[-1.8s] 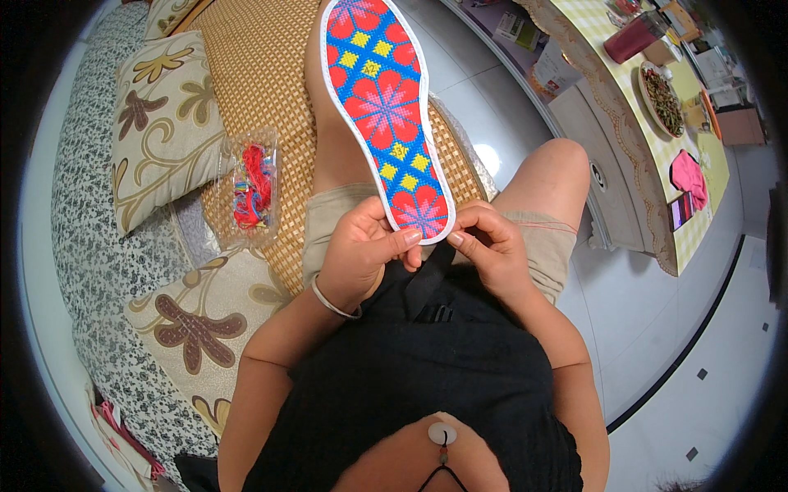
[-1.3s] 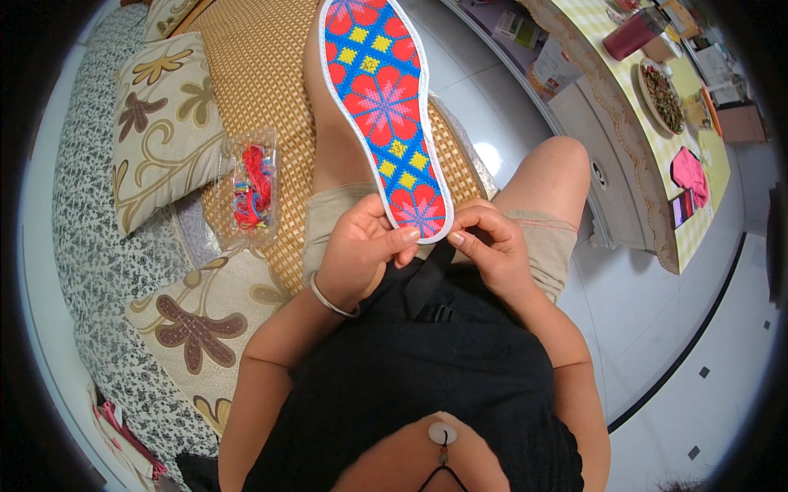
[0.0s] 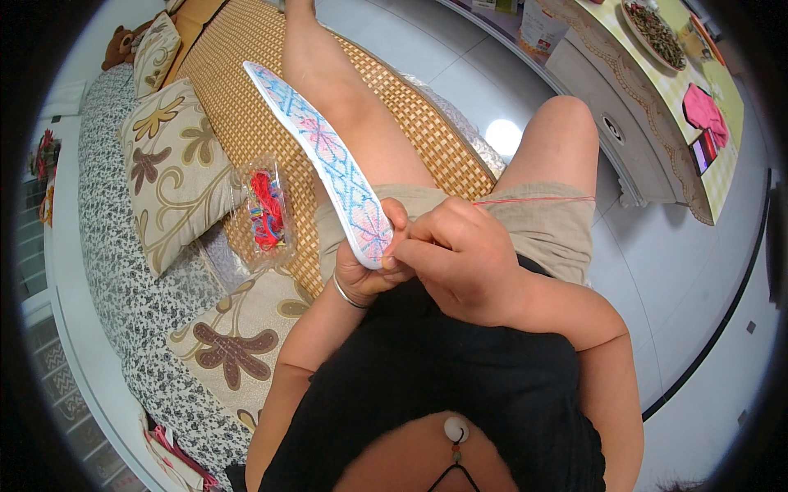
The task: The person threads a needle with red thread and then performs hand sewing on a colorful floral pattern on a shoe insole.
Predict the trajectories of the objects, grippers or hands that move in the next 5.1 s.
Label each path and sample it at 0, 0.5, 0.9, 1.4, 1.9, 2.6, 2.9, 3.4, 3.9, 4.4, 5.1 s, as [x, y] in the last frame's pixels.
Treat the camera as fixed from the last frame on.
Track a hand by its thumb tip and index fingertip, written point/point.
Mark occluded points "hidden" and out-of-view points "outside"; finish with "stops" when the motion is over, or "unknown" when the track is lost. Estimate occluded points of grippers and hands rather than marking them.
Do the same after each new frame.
floral embroidered shoe insole: [320, 146] [335, 138] [372, 110] [360, 108] [317, 104] [181, 137] [246, 105] [502, 270] [478, 296] [474, 298] [482, 314]
sewing needle with red thread: [388, 250] [397, 247] [400, 237] [404, 225] [407, 213] [714, 168] [679, 141] [605, 171] [494, 214] [525, 216] [525, 205]
left hand: [360, 222]/[397, 221] [381, 231]/[405, 218] [410, 231]/[416, 210] [411, 234]/[411, 210] [397, 217]/[389, 196] [268, 176]/[259, 175] [329, 176]/[320, 168] [383, 220]/[379, 210] [372, 228]/[371, 227] [364, 225]/[359, 228] [376, 230]/[370, 233]
right hand: [420, 262]/[409, 257] [426, 255]/[419, 247] [440, 229]/[436, 226] [438, 228]/[431, 213] [430, 215]/[424, 203] [735, 179]/[737, 188] [680, 146]/[680, 130] [437, 198]/[429, 196] [488, 215]/[488, 213] [526, 217]/[527, 215] [527, 210]/[529, 186]

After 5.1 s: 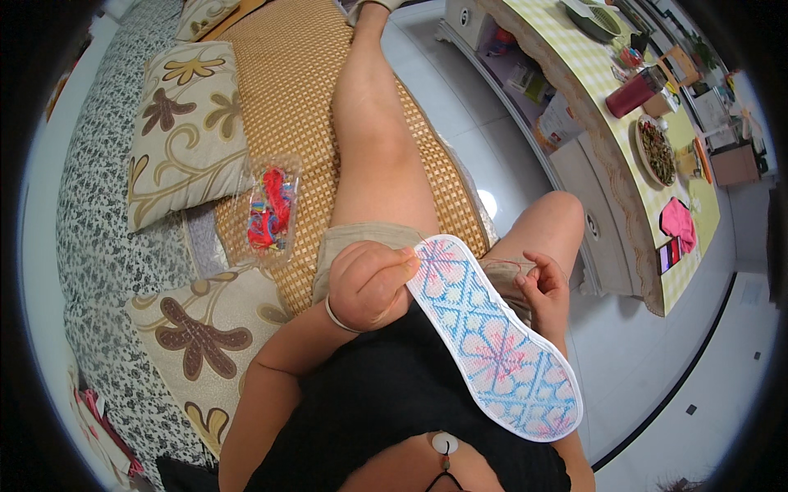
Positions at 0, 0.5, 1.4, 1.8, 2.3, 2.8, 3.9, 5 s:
floral embroidered shoe insole: [492, 348] [495, 369] [497, 372] [504, 183] [420, 138] [420, 138] [531, 333] [421, 128]
sewing needle with red thread: [518, 273] [460, 271] [462, 272] [462, 267] [465, 259] [450, 261] hidden [444, 265]
left hand: [413, 263]/[415, 265] [447, 271]/[451, 246] [442, 284]/[454, 270] [440, 276]/[442, 270] [429, 255]/[436, 253] [432, 259]/[435, 255] [421, 271]/[434, 256] [434, 255]/[437, 248]
right hand: [520, 277]/[526, 259] [468, 284]/[470, 273] [473, 284]/[474, 272] [466, 267]/[465, 260] [472, 267]/[473, 250] [464, 271]/[466, 264] [507, 294]/[508, 285] [452, 241]/[438, 239]

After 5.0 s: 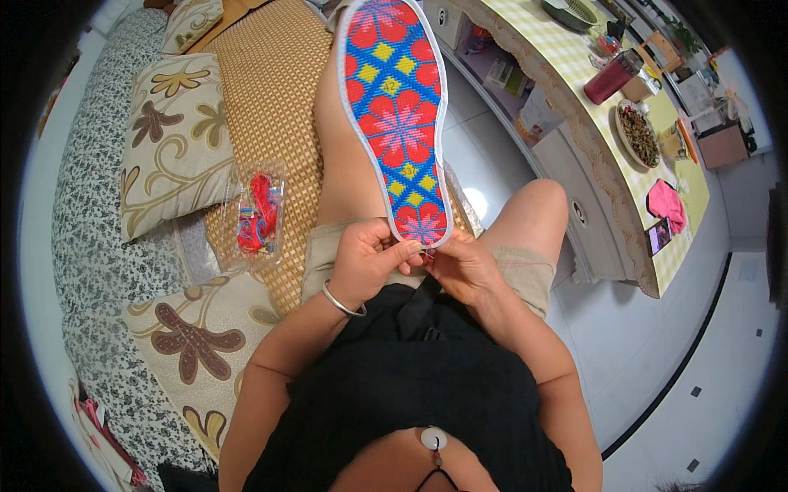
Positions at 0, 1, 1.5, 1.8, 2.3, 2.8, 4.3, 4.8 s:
floral embroidered shoe insole: [398, 123] [284, 86] [246, 87] [308, 133] [300, 151] [303, 153] [416, 129] [403, 121]
sewing needle with red thread: [427, 255] [607, 279] [634, 285] [452, 236] [383, 275] [385, 276] hidden [415, 245]
left hand: [416, 244]/[420, 238] [328, 181]/[329, 187] [307, 185]/[317, 195] [351, 233]/[372, 269] [353, 244]/[371, 278] [353, 247]/[371, 280] [414, 250]/[416, 250] [411, 245]/[413, 243]
right hand: [434, 230]/[421, 229] [619, 277]/[623, 275] [648, 282]/[649, 278] [463, 245]/[464, 236] [404, 282]/[409, 274] [404, 282]/[409, 274] [434, 247]/[424, 236] [435, 253]/[435, 240]

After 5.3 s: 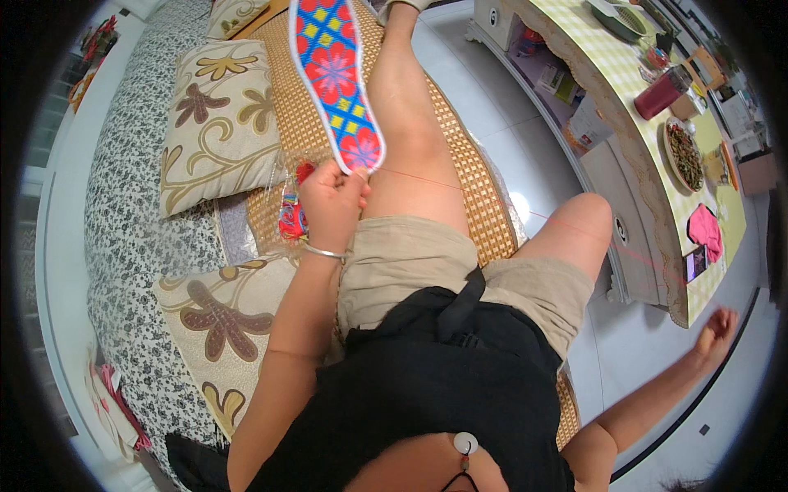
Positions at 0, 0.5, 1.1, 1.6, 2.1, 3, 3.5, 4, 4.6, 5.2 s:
floral embroidered shoe insole: [332, 74] [386, 79] [420, 95] [418, 94] [441, 119] [421, 111] [429, 150] [436, 106] [400, 95] [387, 75]
sewing needle with red thread: [723, 312] [624, 229] [466, 231] [466, 231] [464, 234] [466, 249] [467, 266] [546, 261] [618, 283] [658, 295]
left hand: [361, 169]/[363, 170] [426, 196]/[427, 194] [448, 227]/[450, 221] [449, 230]/[447, 224] [453, 238]/[447, 237] [448, 235]/[454, 238] [459, 255]/[465, 246] [443, 232]/[447, 224] [413, 205]/[417, 201] [418, 201]/[419, 197]
right hand: [733, 316]/[730, 324] [635, 231]/[638, 218] [481, 246]/[485, 235] [485, 243]/[487, 234] [474, 256]/[482, 252] [472, 235]/[460, 236] [475, 238]/[461, 233] [579, 236]/[569, 230] [638, 287]/[639, 289] [664, 292]/[663, 291]

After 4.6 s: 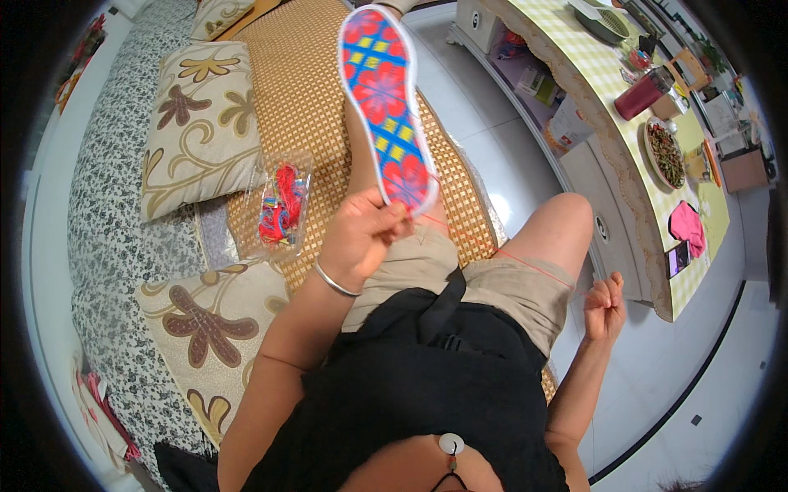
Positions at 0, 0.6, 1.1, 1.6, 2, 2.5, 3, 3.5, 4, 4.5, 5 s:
floral embroidered shoe insole: [383, 96] [371, 76] [422, 94] [427, 102] [421, 110] hidden hidden [453, 130] [434, 117] [401, 89] [305, 79]
sewing needle with red thread: [600, 280] [639, 292] [479, 225] [471, 236] [441, 248] [410, 255] [412, 256] [432, 248] [446, 243] [589, 258] [702, 331]
left hand: [394, 206]/[399, 202] [400, 202]/[401, 198] [441, 229]/[442, 226] [435, 229]/[443, 225] [416, 231]/[423, 244] unknown
right hand: [620, 284]/[621, 286] [645, 289]/[644, 287] [487, 227]/[483, 221] [475, 240]/[471, 236] [464, 255]/[463, 250] [431, 265]/[432, 258] [433, 269]/[437, 260] [466, 243]/[458, 235] [467, 238]/[466, 219] [635, 235]/[623, 241] [709, 333]/[711, 334]

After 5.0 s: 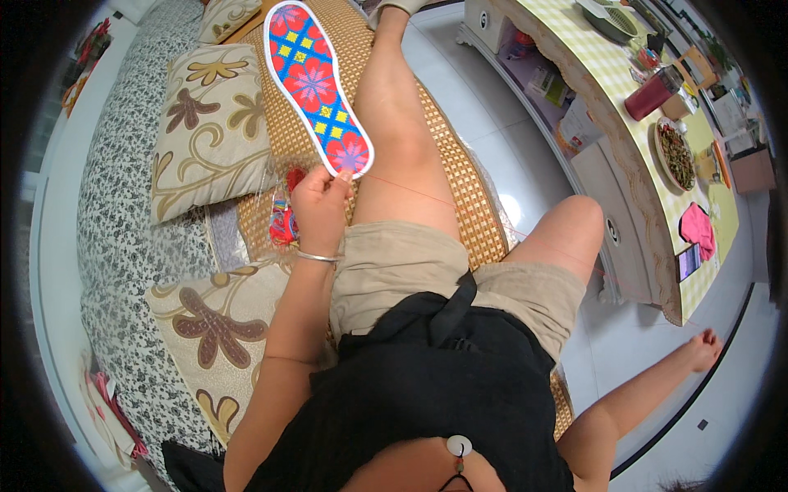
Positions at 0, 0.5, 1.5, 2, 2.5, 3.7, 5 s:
floral embroidered shoe insole: [311, 85] [389, 92] [422, 105] [442, 118] [394, 121] [340, 105] [339, 116]
sewing needle with red thread: [712, 335] [471, 225] [445, 235] [445, 240] [454, 259] [543, 206] [389, 255]
left hand: [347, 174]/[350, 178] [426, 220]/[429, 219] [432, 236]/[424, 241] [434, 237]/[426, 241] [441, 248]/[445, 238] [353, 225]/[371, 242] [383, 238]/[386, 257]
right hand: [719, 337]/[721, 339] [487, 232]/[490, 225] [459, 255]/[466, 254] [453, 252]/[454, 239] [470, 240]/[452, 235] [551, 219]/[551, 204] [416, 258]/[412, 250]

